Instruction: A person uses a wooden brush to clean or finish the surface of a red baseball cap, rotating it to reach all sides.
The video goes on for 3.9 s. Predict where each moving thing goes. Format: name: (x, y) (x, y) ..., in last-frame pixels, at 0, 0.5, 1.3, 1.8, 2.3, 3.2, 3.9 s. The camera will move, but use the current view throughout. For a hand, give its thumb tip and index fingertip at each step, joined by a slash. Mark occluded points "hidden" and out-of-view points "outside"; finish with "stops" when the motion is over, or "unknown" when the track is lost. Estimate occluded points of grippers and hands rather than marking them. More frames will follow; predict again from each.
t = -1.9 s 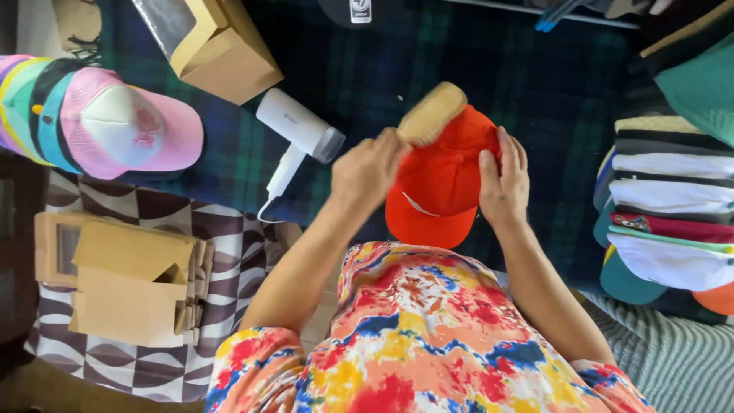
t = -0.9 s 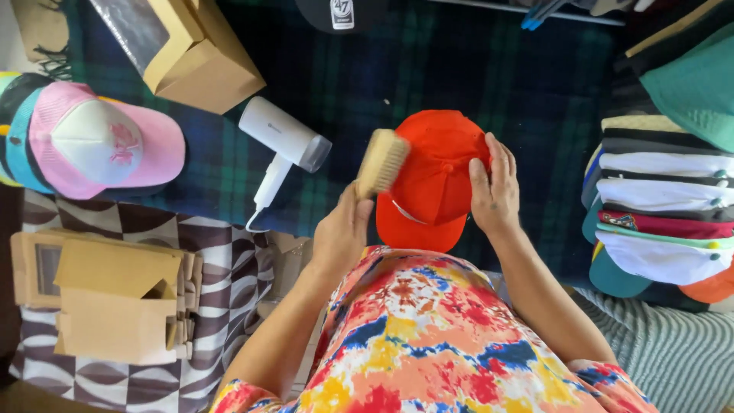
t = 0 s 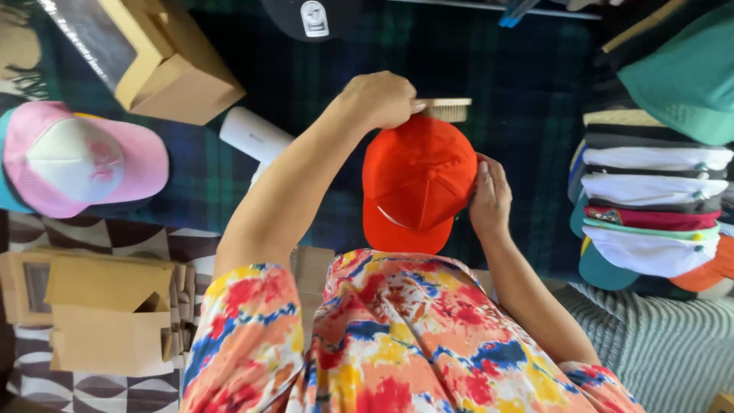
wooden brush: (442, 109) (396, 103) (341, 185) (343, 189) (425, 162) (437, 155) (429, 156)
left hand: (423, 104)/(400, 121) (380, 109)/(365, 117) (335, 219)/(327, 207) (350, 228)/(353, 230) (383, 231)/(359, 204) (440, 224)/(437, 200) (438, 218)/(440, 195)
right hand: (484, 165)/(474, 157) (485, 165)/(476, 157) (476, 186)/(479, 168) (398, 259)/(401, 237) (444, 204)/(452, 194) (465, 197)/(468, 166) (470, 189)/(465, 157)

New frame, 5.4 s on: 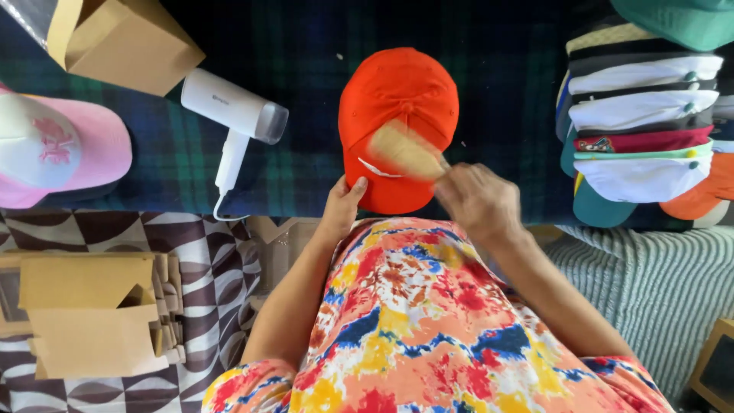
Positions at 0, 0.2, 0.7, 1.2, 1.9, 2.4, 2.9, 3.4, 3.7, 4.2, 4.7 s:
wooden brush: (407, 153) (473, 109) (429, 113) (466, 101) (438, 62) (466, 113) (459, 72) (377, 171) (364, 217) (467, 180) (436, 187)
left hand: (367, 176)/(367, 170) (366, 177)/(367, 171) (365, 178)/(365, 177) (365, 176)/(365, 177) (364, 177)/(364, 177) (363, 178)/(364, 175) (360, 178)/(359, 174) (366, 178)/(367, 172) (346, 172)/(364, 181) (321, 175)/(356, 187) (322, 175)/(360, 184)
right hand: (434, 180)/(447, 186) (483, 146)/(481, 158) (448, 152)/(462, 152) (475, 132)/(458, 155) (463, 95)/(468, 113) (477, 139)/(476, 145) (475, 114)/(483, 129) (408, 191)/(434, 193) (392, 225)/(419, 223) (491, 201)/(505, 199) (464, 204)/(474, 198)

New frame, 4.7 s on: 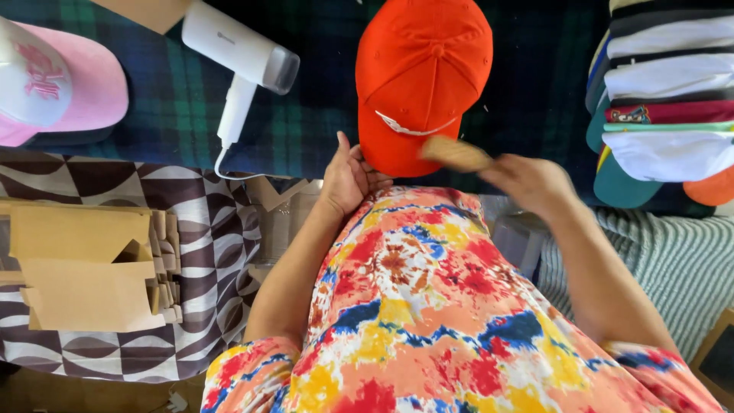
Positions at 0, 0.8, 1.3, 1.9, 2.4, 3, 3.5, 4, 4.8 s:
wooden brush: (456, 155) (429, 180) (476, 150) (366, 160) (394, 173) (419, 143) (433, 139) (529, 62) (490, 95)
left hand: (335, 134)/(375, 148) (376, 138)/(382, 136) (373, 140)/(379, 140) (314, 145)/(370, 146) (333, 137)/(369, 141) (367, 146)/(368, 152) stops
right hand: (487, 175)/(496, 169) (455, 192)/(462, 184) (496, 173)/(506, 166) (401, 178)/(404, 168) (430, 177)/(431, 169) (458, 151)/(461, 155) (470, 136)/(485, 135) (522, 101)/(529, 111) (475, 139)/(473, 142)

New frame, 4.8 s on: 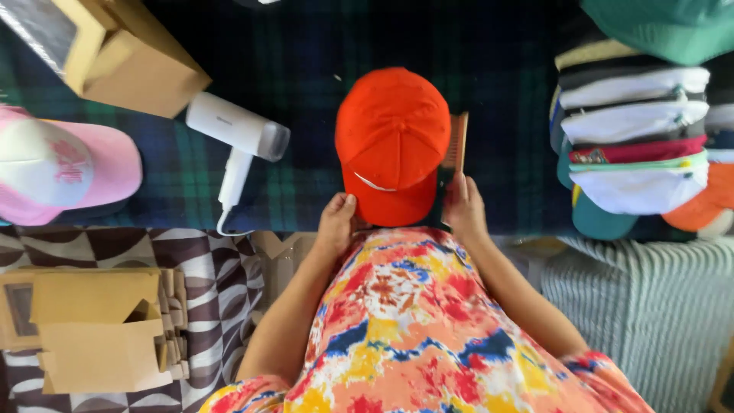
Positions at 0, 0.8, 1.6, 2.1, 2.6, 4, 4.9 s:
wooden brush: (458, 146) (462, 133) (377, 98) (419, 85) (388, 37) (353, 77) (381, 139)
left hand: (350, 194)/(355, 197) (352, 195)/(358, 200) (403, 143)/(403, 133) (393, 95)/(372, 99) (372, 44)/(350, 65) (332, 105)/(322, 115) (358, 176)/(350, 183)
right hand: (449, 184)/(448, 187) (466, 163)/(458, 163) (394, 165)/(404, 136) (399, 168)/(401, 161) (402, 160)/(403, 160) (401, 165)/(403, 161) (408, 132)/(412, 133)

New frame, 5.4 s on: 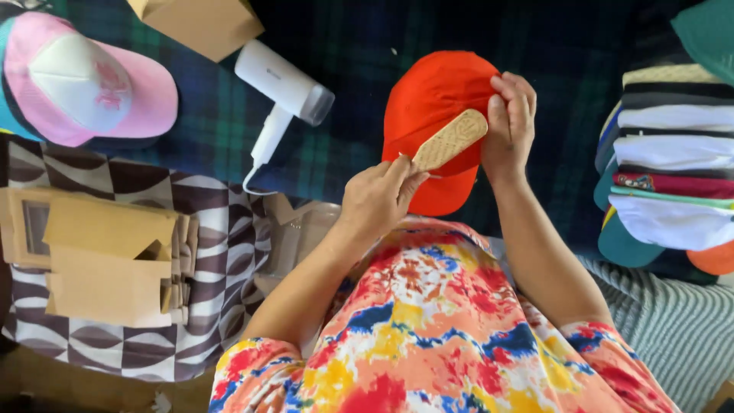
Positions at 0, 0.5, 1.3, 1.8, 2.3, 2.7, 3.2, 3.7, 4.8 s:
wooden brush: (448, 141) (430, 113) (383, 78) (466, 53) (455, 17) (363, 145) (357, 156) (406, 160) (492, 46)
left hand: (417, 170)/(401, 168) (409, 156)/(395, 146) (371, 114)/(357, 116) (430, 69)/(410, 73) (429, 58)/(407, 66) (367, 181)/(353, 194) (367, 187)/(364, 197) (389, 192)/(380, 164) (393, 178)/(393, 177)
right hand: (496, 100)/(489, 83) (497, 102)/(494, 84) (498, 104)/(496, 86) (490, 123)/(493, 112) (503, 124)/(500, 116) (516, 111)/(513, 99) (464, 158)/(463, 160) (436, 190)/(443, 184) (523, 60)/(528, 103)

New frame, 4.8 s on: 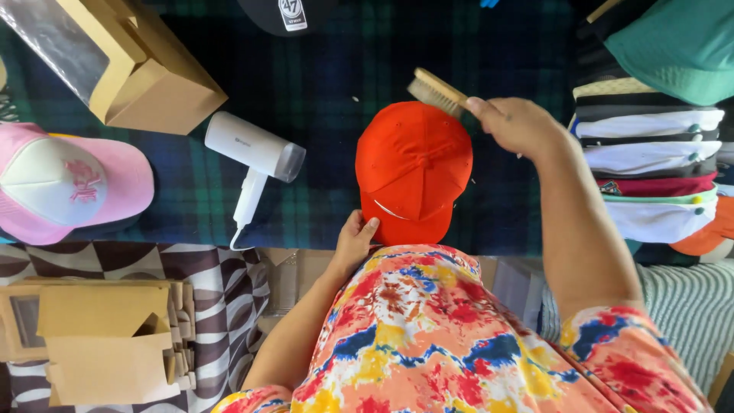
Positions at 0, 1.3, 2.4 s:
wooden brush: (439, 93) (465, 165) (432, 236)
left hand: (371, 217)/(372, 214) (373, 216)/(373, 214) (349, 213)/(370, 220)
right hand: (469, 105)/(483, 138) (484, 203)/(491, 214) (458, 252)/(468, 249)

